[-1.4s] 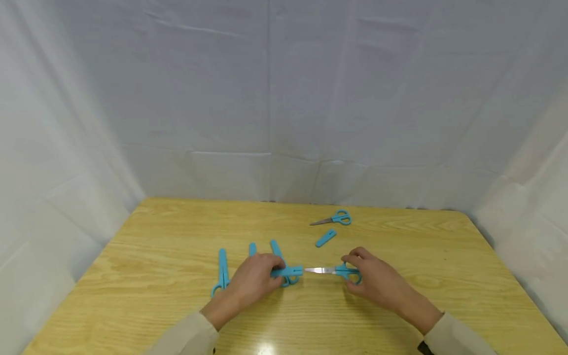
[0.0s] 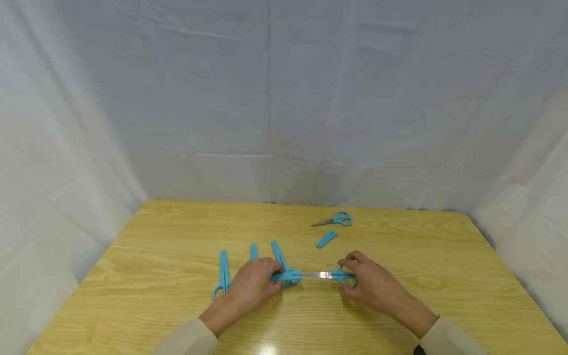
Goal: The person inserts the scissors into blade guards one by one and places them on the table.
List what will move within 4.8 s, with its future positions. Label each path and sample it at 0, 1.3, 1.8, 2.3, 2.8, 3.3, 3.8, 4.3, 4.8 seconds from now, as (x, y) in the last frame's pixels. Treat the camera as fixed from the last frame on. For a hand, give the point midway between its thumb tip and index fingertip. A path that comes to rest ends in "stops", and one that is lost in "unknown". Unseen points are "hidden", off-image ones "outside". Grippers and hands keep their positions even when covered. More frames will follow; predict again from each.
blue-handled scissors: (333, 276) (332, 277) (333, 278) (333, 277) (333, 278) (332, 278) (332, 280) (327, 282) (320, 284)
blue blade guard: (287, 276) (287, 279) (287, 279) (286, 279) (286, 280) (286, 280) (284, 281) (289, 283) (294, 285)
left hand: (275, 274) (275, 276) (274, 276) (274, 276) (274, 276) (275, 278) (274, 278) (277, 280) (280, 284)
right hand: (331, 272) (329, 273) (331, 273) (331, 273) (330, 273) (330, 273) (330, 274) (325, 276) (318, 278)

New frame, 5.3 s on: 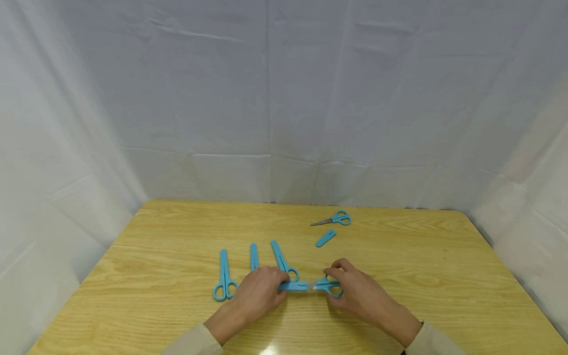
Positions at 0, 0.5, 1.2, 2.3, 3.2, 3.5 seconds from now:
blue-handled scissors: (318, 285) (317, 285) (318, 287) (313, 290) (311, 285) (310, 273)
blue blade guard: (294, 286) (292, 287) (293, 289) (294, 291) (294, 283) (292, 269)
left hand: (278, 285) (278, 286) (277, 289) (276, 290) (281, 279) (277, 263)

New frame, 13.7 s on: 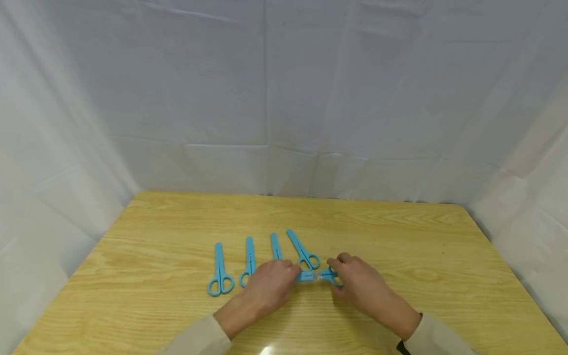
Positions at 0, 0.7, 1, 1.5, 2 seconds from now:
blue-handled scissors: (323, 276) (319, 276) (319, 278) (320, 272) (326, 253)
blue blade guard: (301, 277) (306, 277) (306, 278) (304, 273) (308, 250)
left hand: (285, 276) (287, 278) (287, 277) (294, 270) (282, 247)
right hand: (322, 272) (317, 274) (317, 273) (318, 268) (327, 253)

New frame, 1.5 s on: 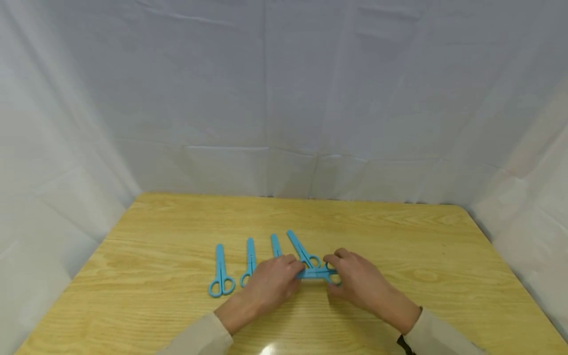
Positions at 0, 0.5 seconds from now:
blue-handled scissors: (320, 273) (327, 254)
blue blade guard: (304, 274) (309, 251)
left hand: (294, 271) (283, 248)
right hand: (318, 269) (327, 254)

